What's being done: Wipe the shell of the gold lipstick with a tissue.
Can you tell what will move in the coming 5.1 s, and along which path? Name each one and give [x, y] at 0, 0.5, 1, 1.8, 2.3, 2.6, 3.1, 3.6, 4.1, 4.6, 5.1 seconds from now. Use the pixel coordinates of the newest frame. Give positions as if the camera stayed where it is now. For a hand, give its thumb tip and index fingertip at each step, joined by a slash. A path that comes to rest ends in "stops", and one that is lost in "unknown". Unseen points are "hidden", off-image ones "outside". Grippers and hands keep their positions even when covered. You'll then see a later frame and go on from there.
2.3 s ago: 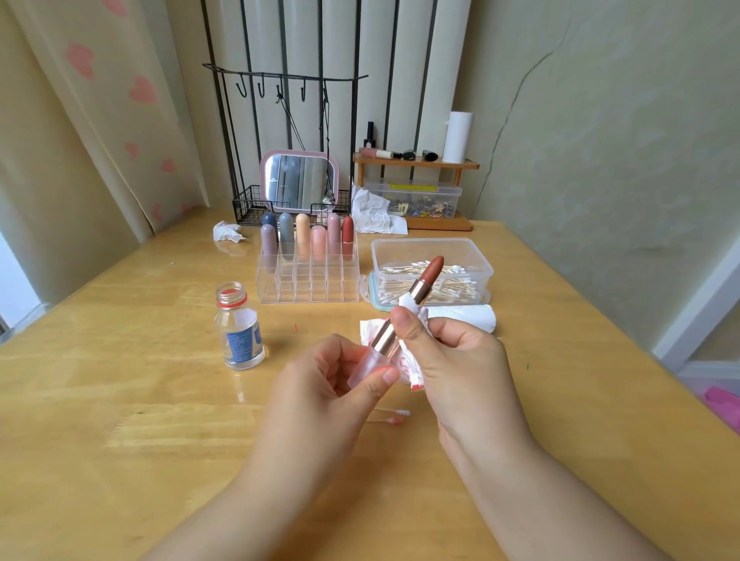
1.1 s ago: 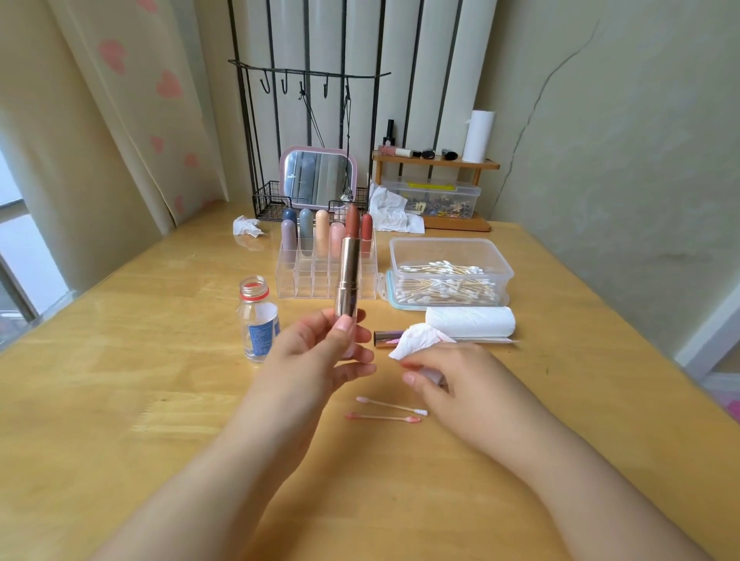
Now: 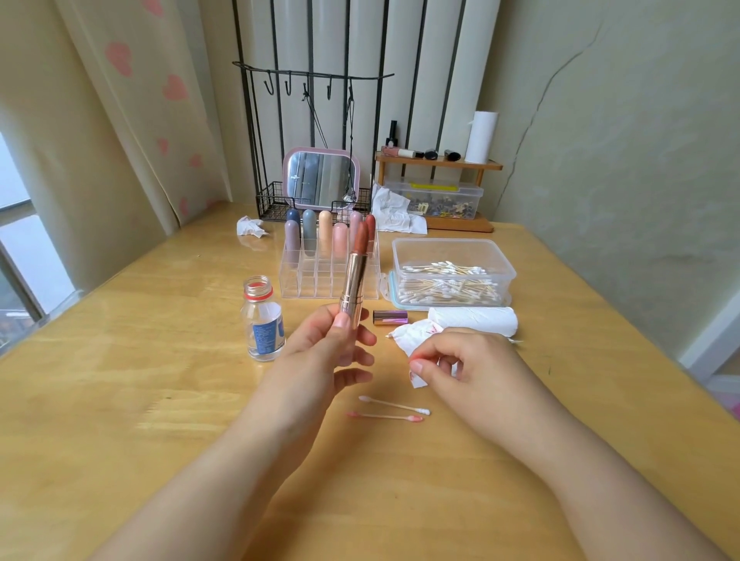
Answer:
gold lipstick: [353, 293] [332, 315] [334, 320] [342, 320] stops
lipstick-stained white tissue: [416, 342] [409, 350] [417, 354] [417, 354] [417, 354] [419, 355] [437, 369] [458, 371] [445, 377] [439, 402] [433, 404]
metallic purple-gold lipstick cap: [391, 317] [391, 317] [374, 315] [414, 364] [395, 364] [391, 366] [395, 349] [410, 353] [400, 352] [413, 365] [419, 372]
left hand: [348, 311]/[372, 321] [340, 329]/[342, 326] [343, 345]/[343, 341] [370, 358]/[363, 350] [397, 369]/[398, 377] [395, 368]/[390, 367] [407, 353]/[408, 356] [409, 361]/[412, 357] [407, 357]/[413, 354] [418, 383]/[424, 351] [426, 385]/[421, 361]
right hand: [411, 361]/[405, 370] [414, 333]/[408, 320] [383, 311]/[381, 318] [417, 356]/[402, 343] [461, 333]/[456, 333] [440, 349]/[449, 353] [455, 376]/[468, 370] [450, 331]/[446, 331] [456, 346]/[409, 326] [432, 367]/[443, 348] [426, 374]/[430, 384]

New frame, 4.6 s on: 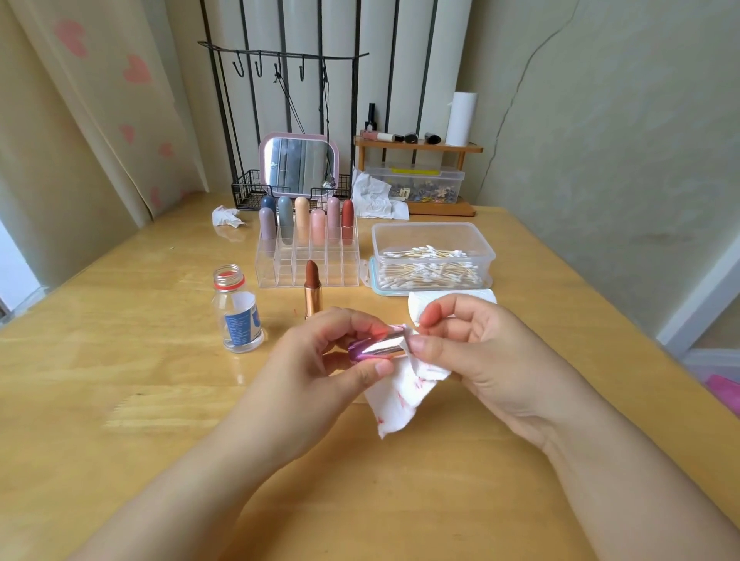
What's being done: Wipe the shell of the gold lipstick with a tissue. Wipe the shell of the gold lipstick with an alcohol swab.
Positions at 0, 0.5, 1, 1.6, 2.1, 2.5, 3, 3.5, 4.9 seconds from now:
gold lipstick: [312, 301] [312, 301] [312, 301] [312, 301] [312, 301] [312, 301] [312, 301] [312, 301] [381, 305]
lipstick-stained white tissue: [404, 383] [401, 385] [405, 374] [405, 372] [405, 375] [404, 324] [381, 336] [415, 351] [415, 351]
metallic purple-gold lipstick cap: [379, 347] [385, 354] [390, 346] [395, 355] [388, 353] [350, 340] [311, 375] [304, 379] [292, 364]
cotton swab with one white tip: [373, 391] [373, 391] [373, 391] [373, 391] [373, 391] [373, 391] [373, 391] [353, 389] [456, 289]
left hand: [391, 366]/[397, 334] [399, 368]/[394, 345] [396, 334]/[390, 341] [380, 343]/[381, 359] [395, 358]/[380, 351] [351, 341]/[361, 328] [303, 365]/[316, 356] [295, 377]/[305, 357] [375, 332]/[390, 342]
right hand: [404, 349]/[417, 330] [400, 357]/[404, 367] [406, 347]/[412, 360] [409, 349]/[414, 361] [408, 347]/[413, 359] [448, 316]/[415, 298] [362, 372]/[359, 373] [355, 375]/[351, 374] [443, 288]/[434, 292]

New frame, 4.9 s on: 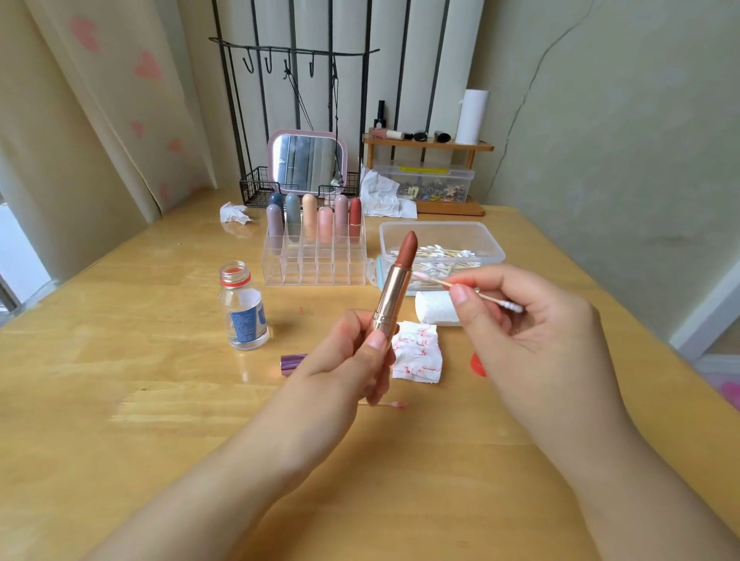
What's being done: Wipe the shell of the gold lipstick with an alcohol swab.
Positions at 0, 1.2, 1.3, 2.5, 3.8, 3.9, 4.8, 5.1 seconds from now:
gold lipstick: [388, 305] [397, 310] [397, 310] [396, 318] [403, 319] stops
cotton swab with one white tip: [467, 290] [477, 287] [477, 287] [475, 291] [487, 287] [488, 287] [486, 291] [482, 291]
left hand: [382, 332]/[397, 342] [385, 336]/[402, 349] [385, 337]/[402, 349] [407, 348]/[395, 350] [402, 345]/[414, 357] [401, 345]/[422, 362] [401, 351]/[405, 354] [401, 348]/[408, 355]
right hand: [452, 289]/[443, 292] [465, 283]/[451, 292] [466, 284]/[453, 291] [459, 286]/[449, 294] [473, 279]/[458, 289] [474, 281]/[460, 289] [468, 287]/[455, 295] [465, 285]/[454, 285]

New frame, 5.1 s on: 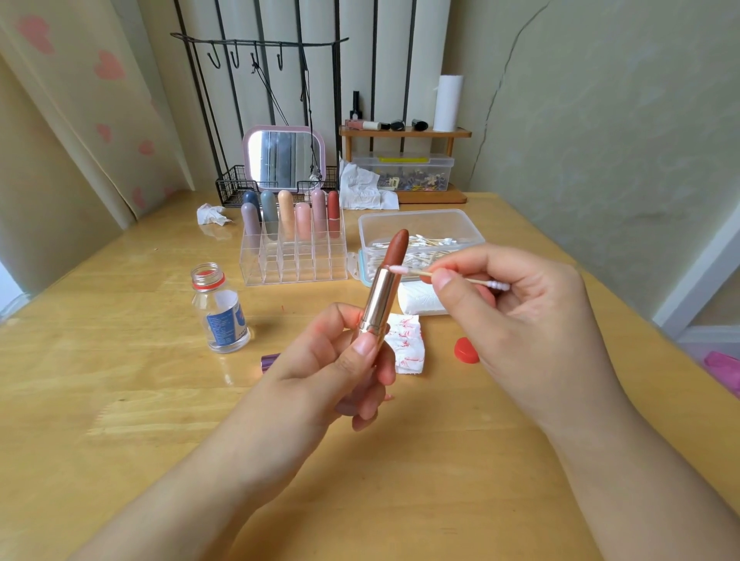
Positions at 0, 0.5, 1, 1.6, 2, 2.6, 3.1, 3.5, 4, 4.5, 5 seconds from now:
left hand: [373, 341]/[383, 347] [371, 324]/[410, 337] [369, 338]/[379, 360] [365, 327]/[411, 349] [369, 327]/[408, 351] [375, 343]/[395, 348] [376, 349]/[379, 349] [374, 345]/[371, 356] [372, 347]/[380, 337] [373, 327]/[417, 353] [377, 333]/[393, 343]
right hand: [433, 272]/[422, 273] [442, 271]/[433, 290] [439, 272]/[425, 275] [435, 273]/[424, 286] [437, 273]/[427, 292] [441, 272]/[435, 292] [442, 277]/[433, 293] [439, 276]/[431, 289] [442, 273]/[431, 283] [436, 280]/[425, 292] [439, 275]/[429, 296]

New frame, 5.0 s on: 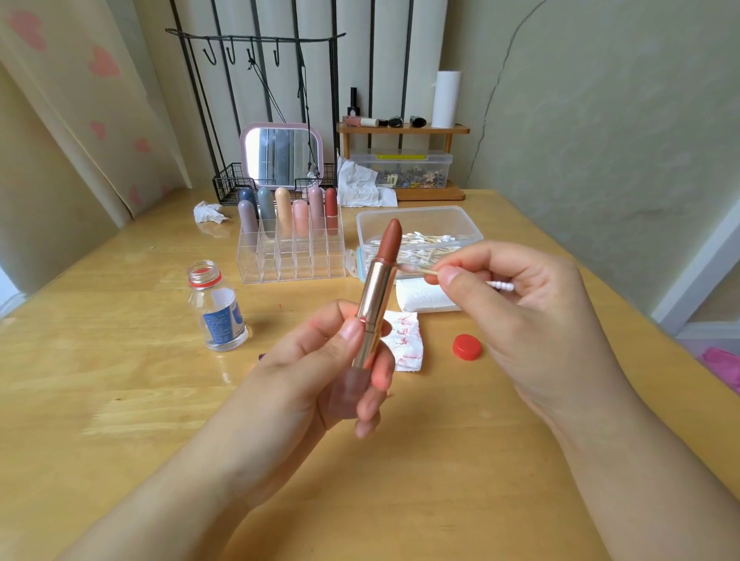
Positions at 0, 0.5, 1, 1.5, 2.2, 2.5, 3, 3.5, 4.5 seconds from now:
cotton swab with one white tip: [454, 276] [448, 278] [455, 278] [456, 276] [458, 279] [459, 277] [445, 283] [408, 312] [426, 286]
left hand: [374, 330]/[391, 340] [359, 325]/[411, 348] [365, 315]/[400, 341] [376, 335]/[389, 347] [369, 324]/[412, 347] [369, 325]/[408, 344] [373, 338]/[378, 350] [362, 328]/[379, 334] [365, 329]/[369, 332]
right hand: [436, 272]/[426, 293] [430, 276]/[419, 287] [433, 274]/[425, 288] [435, 271]/[431, 295] [440, 271]/[430, 287] [440, 271]/[431, 288] [425, 283]/[414, 294] [390, 311]/[394, 325] [413, 283]/[410, 284]

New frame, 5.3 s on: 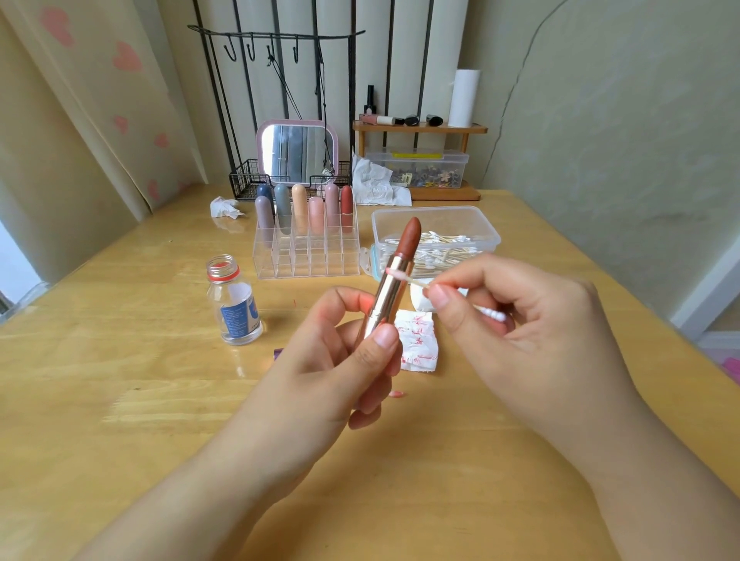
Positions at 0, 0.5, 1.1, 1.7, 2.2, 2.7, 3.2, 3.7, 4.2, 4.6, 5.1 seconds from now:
gold lipstick: [382, 310] [383, 308] [380, 315] [377, 296] [384, 299] [384, 299] [383, 301] [384, 304] [377, 294] [389, 300] [386, 301]
cotton swab with one white tip: [445, 294] [452, 286] [435, 311] [425, 315] [458, 283] [438, 301] [457, 280] [435, 303] [426, 312] [447, 290] [435, 311]
left hand: [392, 336]/[389, 322] [397, 331]/[389, 323] [408, 326]/[381, 317] [375, 316]/[398, 324] [375, 321]/[407, 317] [390, 330]/[399, 307] [391, 336]/[394, 308] [401, 342]/[390, 308] [368, 308]/[405, 326] [377, 322]/[412, 309] [388, 320]/[410, 311]
right hand: [432, 289]/[433, 307] [446, 278]/[438, 301] [418, 309]/[425, 331] [413, 314]/[419, 336] [452, 273]/[447, 297] [425, 295]/[430, 317] [450, 275]/[445, 296] [419, 296]/[425, 316] [413, 310]/[417, 328] [434, 285]/[436, 304] [424, 302]/[429, 321]

